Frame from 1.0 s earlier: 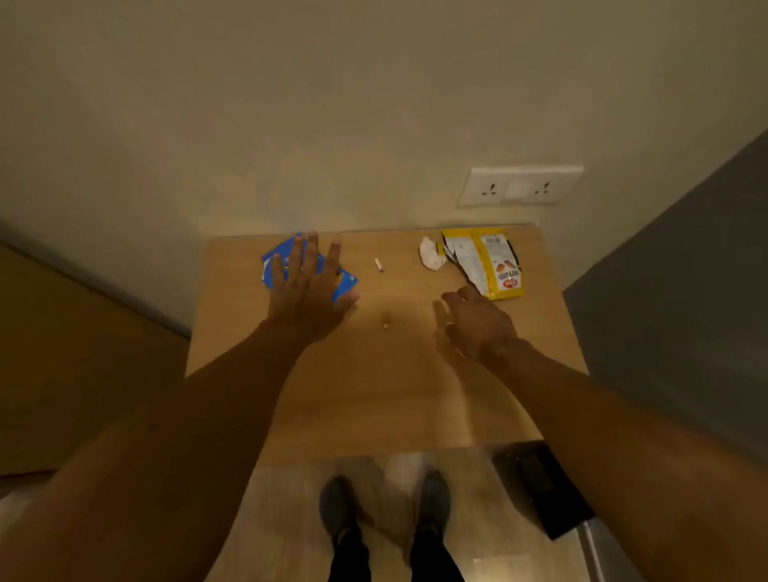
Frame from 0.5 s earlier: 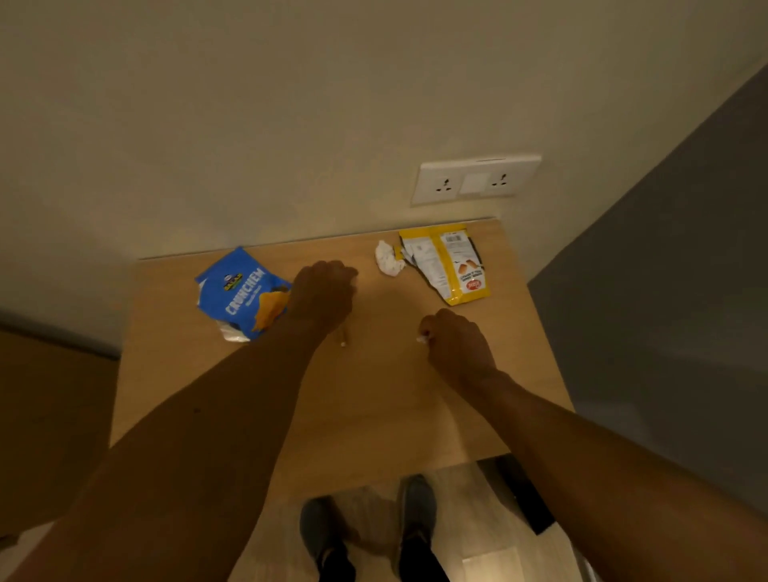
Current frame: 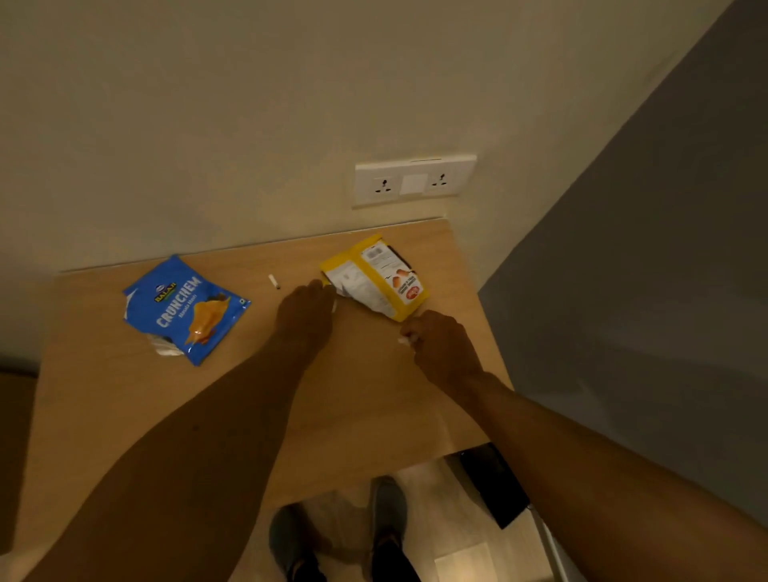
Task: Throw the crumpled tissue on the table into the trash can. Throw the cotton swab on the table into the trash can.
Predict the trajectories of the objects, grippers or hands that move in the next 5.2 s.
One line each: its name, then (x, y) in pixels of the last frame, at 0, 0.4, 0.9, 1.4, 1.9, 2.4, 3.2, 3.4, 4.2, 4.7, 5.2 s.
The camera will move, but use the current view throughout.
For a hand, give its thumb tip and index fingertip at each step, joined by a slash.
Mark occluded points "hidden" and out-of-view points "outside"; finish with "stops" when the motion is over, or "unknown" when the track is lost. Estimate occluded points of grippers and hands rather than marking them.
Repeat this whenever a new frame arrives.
crumpled white tissue: (408, 314) (484, 363) (597, 435) (529, 476) (523, 505) stops
crumpled white tissue: (404, 341) (476, 306) (590, 470) (520, 465) (499, 462) stops
small white cotton swab: (274, 281) (274, 281) (274, 281) (274, 281) (274, 281) (274, 281) (274, 281) (274, 281) (300, 282) (571, 408) (522, 471)
small tan cotton swab: (285, 346) (285, 346) (285, 346) (285, 346) (285, 346) (285, 346) hidden hidden (357, 310) (614, 455) (536, 507)
left hand: (330, 301)/(328, 294) (374, 250)/(365, 221) (600, 442)/(601, 430) (536, 486)/(529, 473) (537, 477)/(519, 448) (538, 319)/(517, 262) (202, 362)/(199, 334) (207, 313)/(214, 295) (298, 284)/(295, 287) (573, 412)/(579, 412) (525, 478)/(525, 472)
right hand: (411, 335)/(406, 333) (509, 340)/(496, 321) (657, 519)/(653, 518) (566, 522)/(576, 508) (583, 525)/(588, 509) (614, 341)/(669, 290) (261, 357)/(287, 346) (285, 341)/(292, 335) (364, 315)/(358, 315) (620, 463)/(613, 462) (568, 517)/(566, 503)

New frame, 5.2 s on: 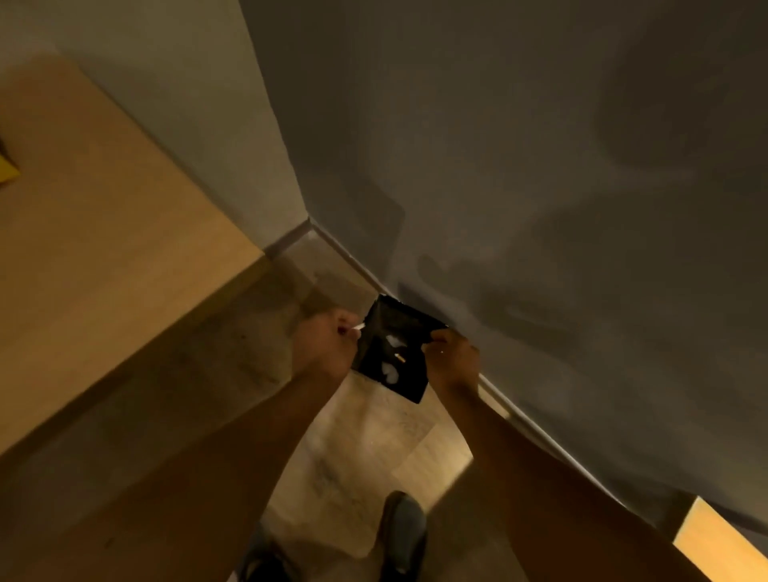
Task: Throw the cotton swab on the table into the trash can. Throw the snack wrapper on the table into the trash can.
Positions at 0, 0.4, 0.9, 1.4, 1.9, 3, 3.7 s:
small white cotton swab: (358, 326) (393, 334) hidden hidden hidden hidden hidden
yellow and white snack wrapper: (6, 167) (6, 167) (6, 167) (6, 167) outside (423, 308) hidden
blue Crunchem snack wrapper: outside outside outside outside outside (350, 214) (376, 343)
left hand: (357, 331)/(356, 324) (378, 320)/(379, 314) outside outside outside (312, 227)/(314, 218) (389, 343)/(383, 339)
right hand: (434, 345)/(431, 333) (436, 332)/(438, 321) (174, 52)/(206, 18) outside outside (411, 331)/(435, 323) (435, 360)/(452, 342)

